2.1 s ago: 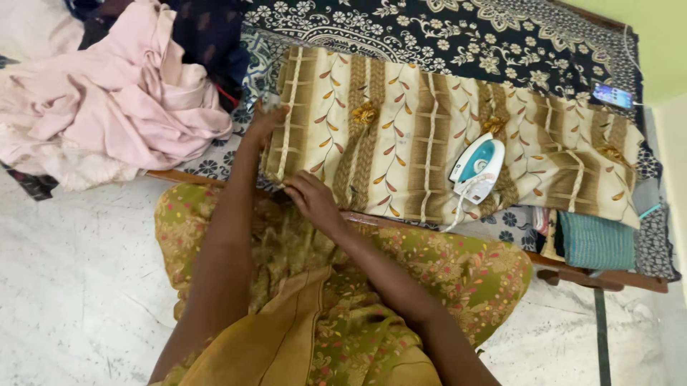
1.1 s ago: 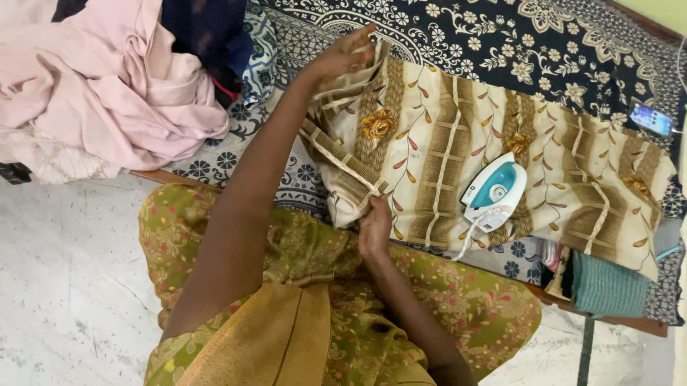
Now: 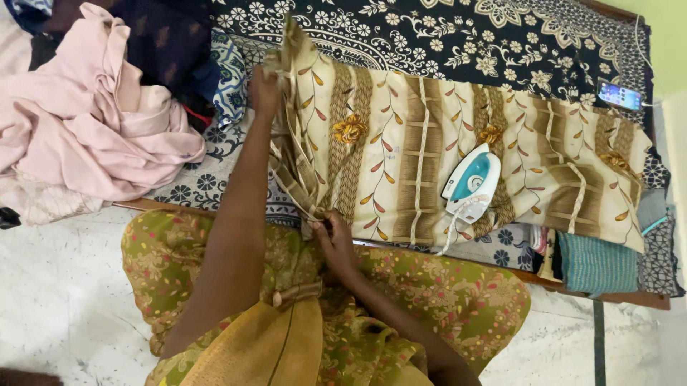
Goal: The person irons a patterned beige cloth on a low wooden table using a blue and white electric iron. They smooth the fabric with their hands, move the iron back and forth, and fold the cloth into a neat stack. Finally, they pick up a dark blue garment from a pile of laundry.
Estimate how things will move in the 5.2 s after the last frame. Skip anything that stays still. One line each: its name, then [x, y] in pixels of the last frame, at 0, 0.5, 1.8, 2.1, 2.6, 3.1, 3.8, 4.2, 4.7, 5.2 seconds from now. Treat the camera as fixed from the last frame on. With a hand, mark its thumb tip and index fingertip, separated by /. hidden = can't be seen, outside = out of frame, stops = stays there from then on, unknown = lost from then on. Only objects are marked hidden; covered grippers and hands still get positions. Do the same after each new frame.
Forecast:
beige and brown patterned cloth: [451, 150] [446, 148] [470, 165] [477, 165] [479, 156] [483, 164] [497, 167] [497, 167] [480, 160] [465, 165]
blue and white electric iron: [472, 183] [472, 183] [472, 183] [472, 183] [455, 177] [454, 186] [391, 195] [476, 161] [409, 181] [415, 185]
left hand: [275, 72]/[270, 70] [275, 72]/[276, 86] [327, 29]/[322, 24] [411, 82]/[406, 51] [393, 229]/[391, 202] [403, 230]/[402, 215] [366, 264]/[377, 244] [368, 261]/[377, 242] [376, 106]/[377, 101] [396, 92]/[395, 84]
right hand: [317, 224]/[318, 217] [306, 238]/[309, 232] [380, 234]/[382, 226] [434, 243]/[443, 230] [455, 177]/[465, 174] [457, 182]/[467, 173] [397, 195]/[402, 174] [471, 164]/[484, 155] [409, 189]/[417, 174] [409, 212]/[417, 198]

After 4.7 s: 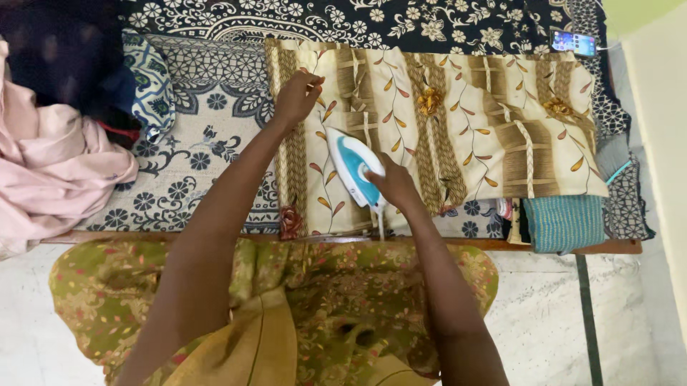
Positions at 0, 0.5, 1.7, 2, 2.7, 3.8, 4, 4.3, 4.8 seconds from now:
beige and brown patterned cloth: [435, 131] [431, 135] [433, 131] [432, 132] [425, 135] [439, 141] [444, 148] [445, 147] [438, 137]
blue and white electric iron: [357, 168] [365, 177] [359, 187] [357, 185] [357, 185] [366, 197] stops
left hand: [320, 90]/[321, 84] [348, 69]/[346, 60] [344, 147]/[349, 138] [352, 133]/[355, 125] [355, 93]/[363, 84] [345, 166]/[346, 158] [347, 165]/[346, 155] [350, 120]/[354, 98] [341, 107]/[344, 101]
right hand: [366, 175]/[374, 156] [370, 199]/[379, 182] [364, 203]/[374, 182] [364, 204]/[374, 182] [364, 203]/[373, 182] [364, 145]/[362, 128] [367, 133]/[359, 124] [373, 122]/[366, 113] [383, 151]/[383, 139]

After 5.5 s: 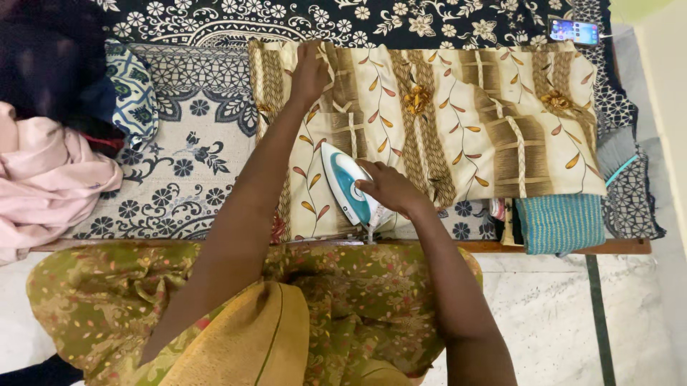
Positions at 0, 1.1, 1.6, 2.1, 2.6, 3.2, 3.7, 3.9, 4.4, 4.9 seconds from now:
blue and white electric iron: [352, 187] [349, 187] [348, 184] [348, 183] [350, 190] [351, 192] [356, 170] [352, 167] [331, 170] [324, 158]
left hand: [324, 64]/[321, 39] [342, 65]/[329, 38] [334, 64]/[328, 35] [333, 66]/[336, 63] [357, 103]/[361, 100] [370, 118]/[373, 108] [291, 178]/[280, 148] [285, 220]/[281, 189] outside outside
right hand: [356, 184]/[360, 159] [353, 192]/[359, 158] [354, 191]/[359, 156] [353, 190]/[358, 155] [355, 192]/[357, 156] [354, 193]/[356, 155] [360, 170]/[363, 140] [354, 170]/[355, 141] [332, 167]/[337, 143] [333, 183]/[344, 157]

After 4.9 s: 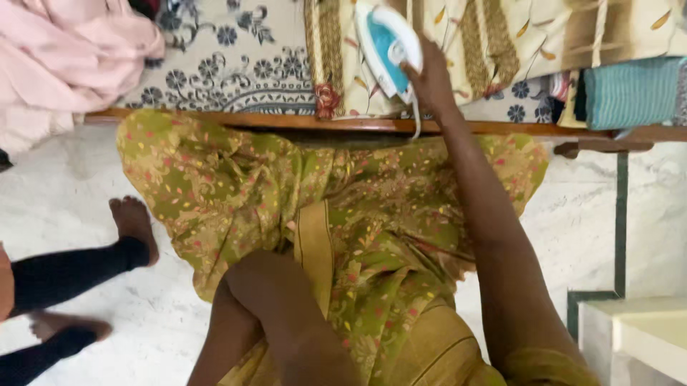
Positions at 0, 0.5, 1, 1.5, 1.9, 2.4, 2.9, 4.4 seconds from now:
beige and brown patterned cloth: [483, 32] [483, 32] [494, 20] [489, 17] [493, 5] [479, 12] [493, 10] [444, 16]
blue and white electric iron: [389, 48] [417, 39] [464, 1] outside outside [339, 84] [499, 68] [378, 61]
left hand: [393, 322]/[408, 297] [320, 77]/[308, 59] outside outside [309, 110]/[306, 91] [302, 107]/[293, 91] [333, 101]/[330, 79] [328, 125]/[331, 108]
right hand: [403, 71]/[415, 40] [425, 54]/[437, 20] [479, 22]/[492, 5] [507, 2]/outside [478, 12]/outside [360, 91]/[372, 63] [511, 70]/[539, 49] [394, 80]/[414, 50]

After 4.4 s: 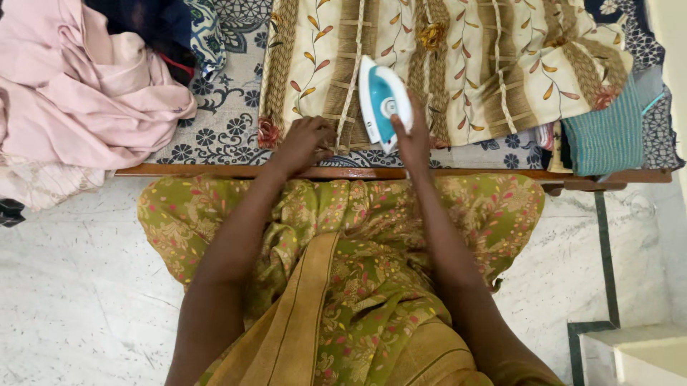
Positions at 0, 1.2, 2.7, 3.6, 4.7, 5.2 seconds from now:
beige and brown patterned cloth: [433, 66] [430, 60] [370, 66] [353, 61] [303, 58] [310, 58]
blue and white electric iron: [384, 103] [518, 138] stops
left hand: [326, 154]/[331, 138] [253, 96]/[260, 77] [288, 131]/[289, 119] [294, 93]/[295, 86] [370, 149]/[358, 101] [388, 160]/[393, 145]
right hand: [392, 118]/[410, 94] [519, 143]/[551, 147] [543, 100]/[574, 95] [472, 16]/outside [405, 127]/[414, 107] [434, 69]/[435, 68]

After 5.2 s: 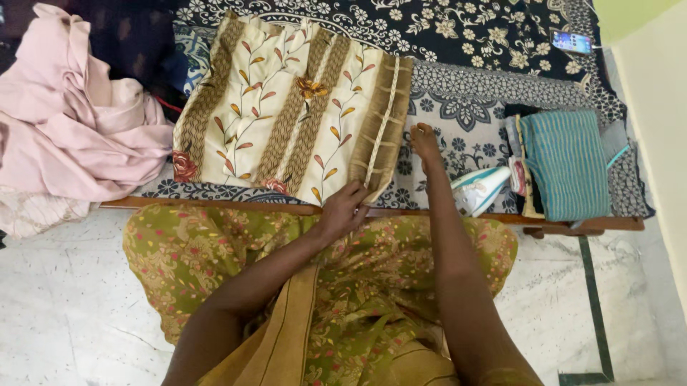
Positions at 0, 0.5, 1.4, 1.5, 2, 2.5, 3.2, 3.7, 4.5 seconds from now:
beige and brown patterned cloth: [295, 113] [337, 117] [366, 124] [364, 125] [358, 130] [364, 125] [358, 127] stops
blue and white electric iron: [481, 190] [481, 190] [481, 190] [481, 190] [470, 190] [485, 191] [407, 152] [421, 136] [410, 134]
left hand: [364, 206]/[369, 193] [416, 206]/[417, 201] [311, 171]/[311, 164] [311, 171]/[310, 165] [269, 161]/[257, 144] [261, 160]/[244, 145] [345, 200]/[344, 188] [336, 191]/[336, 189] [331, 190]/[330, 188]
right hand: [412, 124]/[413, 122] [453, 79]/[451, 73] [391, 200]/[389, 193] [394, 200]/[393, 195] [460, 181]/[485, 170] [501, 177]/[504, 175] [421, 155]/[419, 141] [428, 128]/[429, 124] [416, 129]/[421, 119]

